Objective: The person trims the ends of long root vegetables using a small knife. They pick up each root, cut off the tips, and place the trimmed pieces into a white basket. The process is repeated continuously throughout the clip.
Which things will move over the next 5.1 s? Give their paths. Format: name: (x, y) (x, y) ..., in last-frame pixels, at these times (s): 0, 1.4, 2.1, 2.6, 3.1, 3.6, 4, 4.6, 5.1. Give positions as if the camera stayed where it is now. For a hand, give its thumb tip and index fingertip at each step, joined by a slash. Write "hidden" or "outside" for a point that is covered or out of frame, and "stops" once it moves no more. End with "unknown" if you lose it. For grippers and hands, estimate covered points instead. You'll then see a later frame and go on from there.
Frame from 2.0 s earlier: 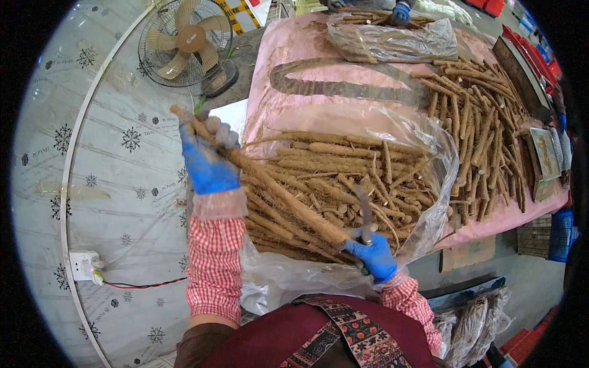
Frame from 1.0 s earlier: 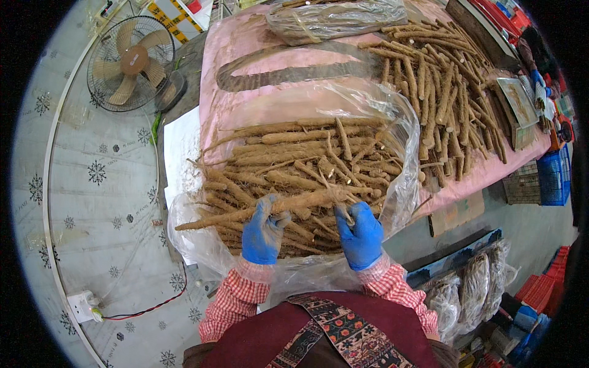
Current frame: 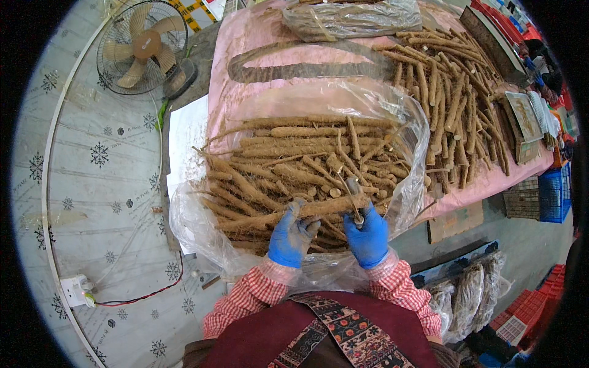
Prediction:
small curved knife: (352, 202) (348, 194) (377, 195) (386, 182) (321, 209) (385, 203) (393, 209) (427, 197) (476, 146)
long tapered brown root: (294, 213) (290, 213) (277, 207) (288, 206) (294, 201) (321, 192) (332, 175) (409, 169) (481, 130)
left hand: (292, 207)/(300, 201) (306, 204)/(311, 194) (289, 199)/(297, 192) (267, 202)/(276, 197) (274, 201)/(281, 197) (312, 199)/(313, 181) (338, 184)/(343, 184) (371, 186)/(369, 190) (332, 185)/(328, 182)
right hand: (345, 214)/(353, 202) (355, 211)/(362, 189) (369, 211)/(372, 200) (390, 182)/(386, 178) (321, 233)/(328, 228) (368, 222)/(368, 222) (389, 217)/(383, 222) (393, 211)/(398, 203) (472, 140)/(473, 138)

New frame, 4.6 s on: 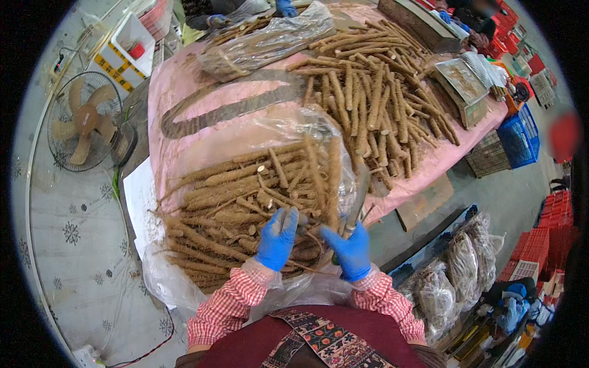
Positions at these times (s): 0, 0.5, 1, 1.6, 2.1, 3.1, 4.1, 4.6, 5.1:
small curved knife: (357, 204) (400, 136) (370, 199) (350, 193) (336, 198) (389, 187) (273, 227) (339, 199) (348, 182)
long tapered brown root: (329, 184) (400, 117) hidden hidden hidden hidden hidden hidden hidden
long brown root with thin tail: hidden hidden hidden hidden hidden (253, 227) (240, 250) stops
left hand: (296, 212)/(300, 215) (266, 218)/(262, 216) (246, 194)/(232, 183) (209, 190)/(202, 177) (182, 196)/(179, 203) (193, 249)/(180, 240) (255, 251)/(248, 236) (280, 249)/(274, 238) (229, 261)/(220, 247)
right hand: (323, 229)/(329, 219) (392, 132)/(394, 129) (367, 202)/(372, 203) (344, 199)/(349, 200) (329, 202)/(332, 200) (369, 190)/(355, 197) (277, 240)/(284, 236) (319, 220)/(314, 222) (332, 199)/(324, 205)

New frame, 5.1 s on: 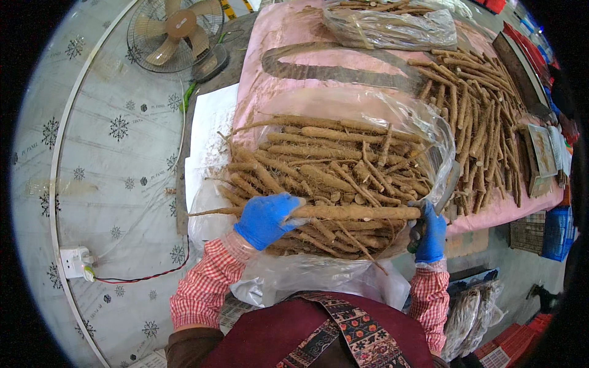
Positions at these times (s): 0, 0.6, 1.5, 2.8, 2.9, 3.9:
small curved knife: (445, 193) (347, 215) (328, 218) (328, 193) (328, 191) (426, 212)
long brown root with thin tail: (318, 213) (309, 205) (308, 207) (299, 186) (299, 185) (376, 174)
left hand: (305, 220)/(301, 202) (312, 213)/(306, 201) (309, 217)/(304, 204) (252, 193)/(255, 183) (252, 195)/(256, 184) (394, 163)/(392, 159)
right hand: (425, 201)/(415, 204) (342, 230)/(350, 230) (325, 233)/(335, 237) (319, 207)/(331, 208) (318, 205)/(329, 205) (407, 217)/(397, 220)

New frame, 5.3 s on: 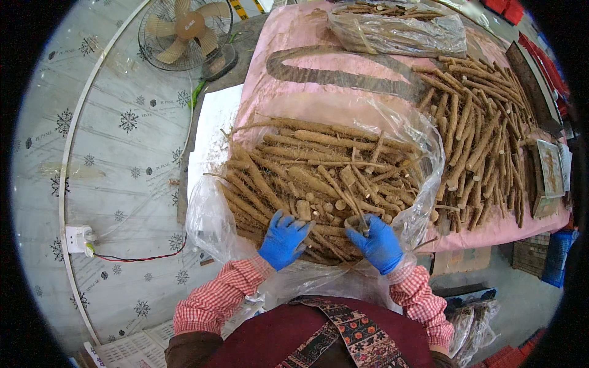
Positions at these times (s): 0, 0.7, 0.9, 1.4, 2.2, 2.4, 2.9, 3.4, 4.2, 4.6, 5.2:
small curved knife: (360, 214) (355, 238) (335, 229) (369, 216) (387, 225) (362, 223) (386, 231) (391, 230) (386, 232) (350, 239) (369, 223)
thick hairy brown root: (294, 226) (292, 203) (299, 210) (237, 168) (270, 180) (285, 168) (329, 159) (335, 167) (299, 215) (310, 227) (291, 188)
left hand: (306, 244)/(314, 222) (311, 220)/(316, 195) (322, 223)/(327, 202) (262, 173)/(260, 170) (256, 153)/(266, 156) (288, 161)/(305, 162) (309, 198)/(312, 212) (340, 212)/(336, 214) (336, 246)/(345, 220) (330, 243)/(320, 218) (297, 190)/(305, 186)
right hand: (353, 230)/(360, 219) (350, 244)/(360, 248) (336, 245)/(348, 246) (354, 231)/(358, 233) (356, 229)/(351, 218) (327, 247)/(332, 232) (349, 242)/(346, 239) (358, 239)/(355, 238) (359, 243)/(358, 242) (352, 252)/(360, 250) (355, 233)/(357, 241)

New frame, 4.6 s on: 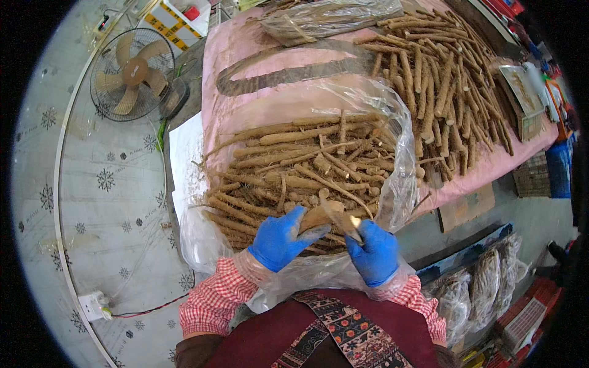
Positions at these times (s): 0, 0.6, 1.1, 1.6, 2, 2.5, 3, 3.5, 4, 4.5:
small curved knife: (342, 222) (358, 201) (353, 200) (374, 186) (405, 175) (384, 193) (374, 188) (384, 182) (405, 203) (533, 121)
thick hairy brown root: (299, 224) (270, 192) (265, 189) (263, 194) (282, 203) (294, 189) (293, 192) (303, 197) (345, 170) (430, 84)
left hand: (323, 232)/(307, 212) (271, 191)/(281, 186) (201, 147)/(230, 140) (289, 203)/(295, 195) (250, 193)/(266, 190) (251, 196)/(264, 189) (258, 198)/(270, 189) (251, 201)/(268, 193) (284, 145)/(298, 145) (310, 213)/(307, 202)
right hand: (348, 234)/(355, 229) (348, 216)/(353, 223) (340, 221)/(335, 234) (352, 212)/(350, 220) (387, 190)/(383, 198) (361, 219)/(365, 224) (362, 211)/(365, 214) (362, 210)/(371, 205) (384, 223)/(394, 218) (502, 124)/(497, 126)

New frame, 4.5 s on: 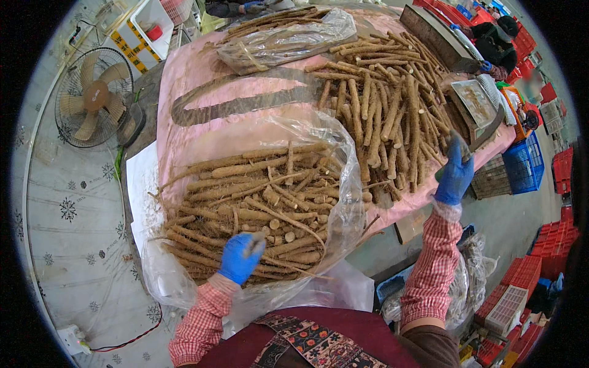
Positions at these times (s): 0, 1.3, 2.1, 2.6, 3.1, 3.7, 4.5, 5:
small curved knife: (484, 136) (297, 213) (300, 223) (313, 236) (293, 236) (327, 218) stops
knobbly brown root: hidden (272, 224) (223, 229) (228, 242) (215, 252) (225, 258) (230, 248) (244, 243)
left hand: (264, 243)/(261, 232) (268, 239)/(269, 220) (195, 206)/(213, 202) (218, 237)/(227, 232) (205, 249)/(208, 242) (253, 262)/(250, 248) (275, 257)/(270, 244) (218, 242)/(233, 237)
right hand: (451, 143)/(447, 145) (312, 229)/(320, 221) (282, 252)/(284, 253) (301, 235)/(309, 239) (292, 246)/(300, 245) (297, 249)/(294, 246) (297, 252)/(293, 238) (311, 235)/(319, 236)

